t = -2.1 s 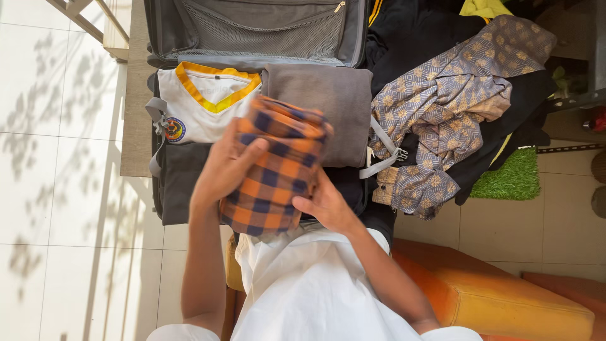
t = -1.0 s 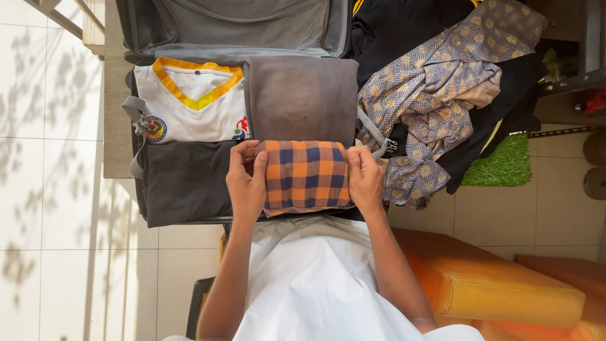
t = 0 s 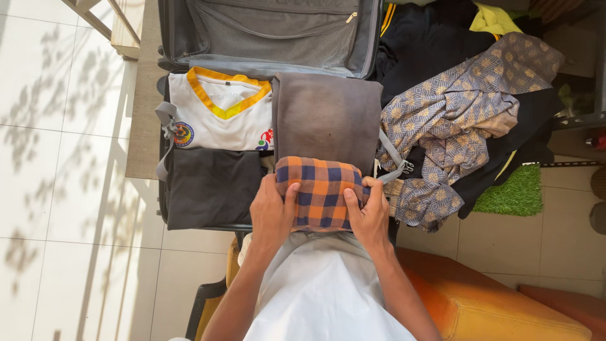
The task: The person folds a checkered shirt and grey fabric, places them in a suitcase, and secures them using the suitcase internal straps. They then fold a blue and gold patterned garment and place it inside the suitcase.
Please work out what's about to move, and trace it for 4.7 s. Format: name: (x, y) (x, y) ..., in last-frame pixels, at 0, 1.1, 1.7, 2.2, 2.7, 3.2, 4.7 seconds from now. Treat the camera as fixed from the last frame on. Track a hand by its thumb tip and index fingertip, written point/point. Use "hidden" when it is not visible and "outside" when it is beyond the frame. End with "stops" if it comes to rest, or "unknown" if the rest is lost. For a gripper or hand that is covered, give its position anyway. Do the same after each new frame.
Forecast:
orange and navy checkered shirt: (320, 192) (228, 107) (219, 108) stops
grey strap with pronged buckle: (398, 166) (398, 166) (395, 176) (408, 168) (407, 164) (396, 170) (347, 136)
left hand: (297, 181)/(282, 176) (187, 84)/(179, 88) (363, 152)/(366, 118) (360, 152)/(364, 121) (359, 152)/(363, 122) (358, 150)/(363, 122) (358, 158)/(358, 127)
right hand: (347, 190)/(361, 182) (333, 137)/(346, 119) (392, 179)/(405, 164) (398, 171)/(411, 161) (406, 164)/(412, 168) (404, 180)/(408, 162) (340, 148)/(344, 125)

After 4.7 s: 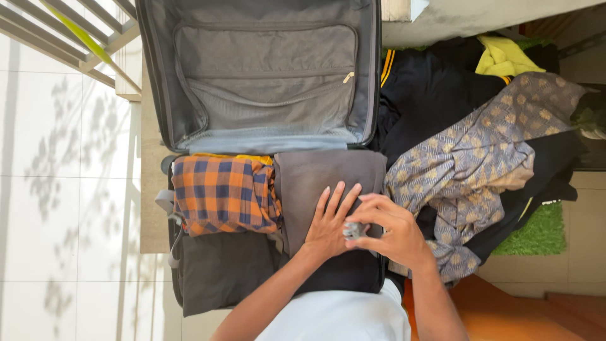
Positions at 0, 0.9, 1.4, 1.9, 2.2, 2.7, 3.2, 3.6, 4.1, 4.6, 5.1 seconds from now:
grey strap with pronged buckle: (355, 230) (302, 211) (300, 213) (302, 216) stops
grey strap with socket buckle: (172, 213) (164, 207) (187, 239) (165, 253) (144, 257) (145, 250) (149, 260) (138, 246) (157, 244) (138, 236) (117, 261)
left hand: (367, 232)/(365, 199) (179, 213)/(157, 200) (133, 236)/(139, 232) (167, 245)/(165, 239) (158, 255)/(138, 250) (123, 250)/(135, 233) (159, 266)/(159, 245) (132, 260)/(126, 238) (159, 262)/(151, 240) (153, 236)/(124, 235) (124, 250)/(105, 247)
right hand: (349, 243)/(351, 218) (297, 216)/(299, 194) (296, 218)/(298, 195) stops

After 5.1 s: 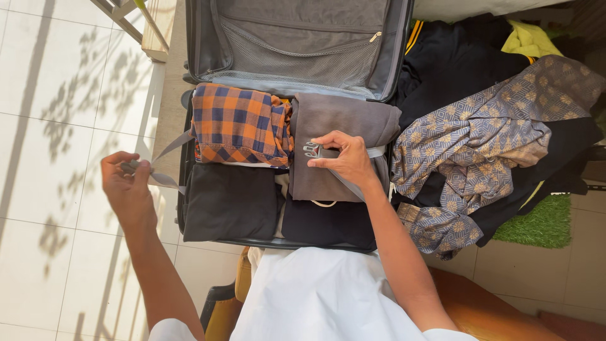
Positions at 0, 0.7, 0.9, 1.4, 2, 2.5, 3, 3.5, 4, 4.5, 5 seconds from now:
grey strap with socket buckle: (140, 168) (150, 161) (161, 175) (192, 169) (197, 147) (279, 151) (288, 143) (212, 172) (163, 170) (181, 166) (164, 163)
left hand: (147, 160)/(131, 153) (157, 164)/(139, 139) (158, 183)/(144, 165) (204, 177)/(185, 170) (178, 141)/(206, 149) (298, 167)/(269, 174) (301, 153)/(282, 169) (224, 180)/(212, 170) (168, 182)/(172, 170) (184, 173)/(175, 153) (161, 171)/(164, 157)

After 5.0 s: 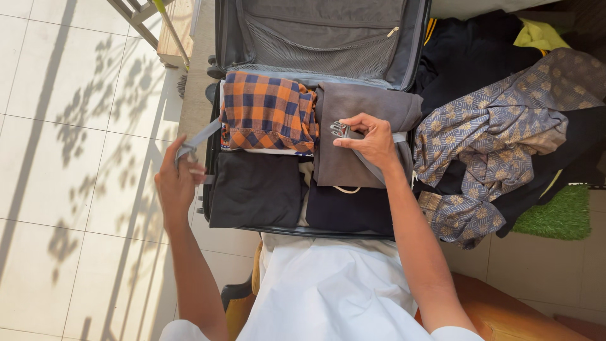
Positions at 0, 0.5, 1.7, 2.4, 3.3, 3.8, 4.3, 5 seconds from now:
grey strap with socket buckle: (187, 150) (180, 148) (215, 143) (259, 170) (234, 141) (238, 163) (248, 161) (248, 150)
left hand: (184, 157)/(187, 144) (182, 153)/(176, 144) (213, 139)/(211, 132) (273, 169)/(267, 172) (233, 140)/(229, 130) (245, 177)/(242, 153) (248, 158)/(248, 152) (253, 161)/(253, 139)

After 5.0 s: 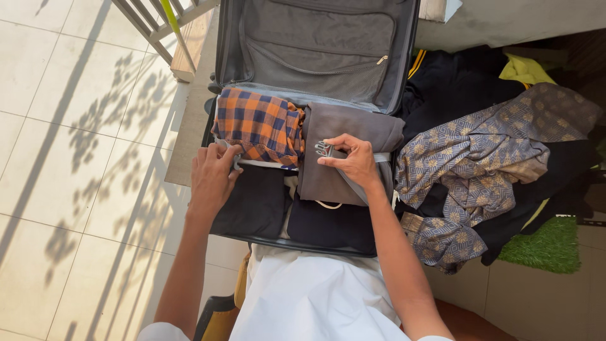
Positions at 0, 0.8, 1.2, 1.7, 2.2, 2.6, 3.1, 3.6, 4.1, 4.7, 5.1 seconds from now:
grey strap with socket buckle: (233, 159) (235, 156) (291, 138) (305, 140) (307, 140) (312, 144) (314, 147) (310, 150) stops
left hand: (238, 170)/(238, 149) (238, 145)/(249, 146) (311, 141)/(297, 121) (308, 143)/(311, 122) (317, 150)/(309, 123) (330, 162)/(315, 126) (332, 163)/(319, 127) (330, 165)/(319, 133) (328, 164)/(317, 135) stops

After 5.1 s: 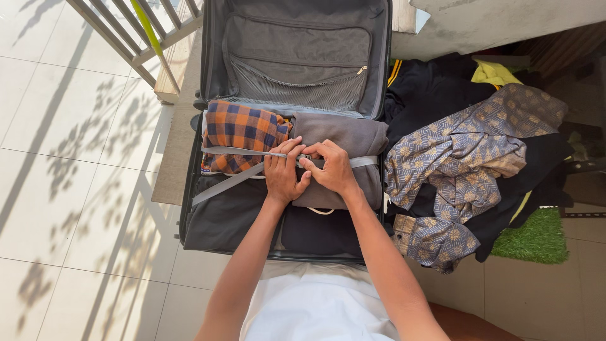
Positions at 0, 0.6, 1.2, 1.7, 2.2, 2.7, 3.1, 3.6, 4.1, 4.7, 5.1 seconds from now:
grey strap with pronged buckle: (313, 160) (313, 162) (314, 165) (311, 164) (302, 182) (309, 176) (311, 172) (338, 157) stops
grey strap with socket buckle: (294, 157) (291, 159) (294, 161) (293, 161) (285, 181) (283, 176) (282, 174) (277, 175) (255, 167) (252, 163) (262, 147)
left hand: (311, 169)/(301, 145) (309, 169)/(300, 145) (310, 170)/(301, 147) (311, 169)/(300, 148) (287, 197)/(277, 174) (243, 196)/(234, 187) (232, 156)/(232, 146) (228, 161)/(228, 152) (226, 161)/(216, 149) (228, 153)/(226, 148) (219, 122)/(215, 123)
right hand: (301, 161)/(305, 152) (301, 160)/(305, 152) (301, 162)/(305, 154) (302, 161)/(305, 153) (304, 177)/(308, 172) (351, 172)/(357, 156) (368, 170)/(375, 156) (290, 169)/(291, 157) (266, 163)/(268, 165) (260, 161)/(268, 163) (265, 128)/(270, 130)

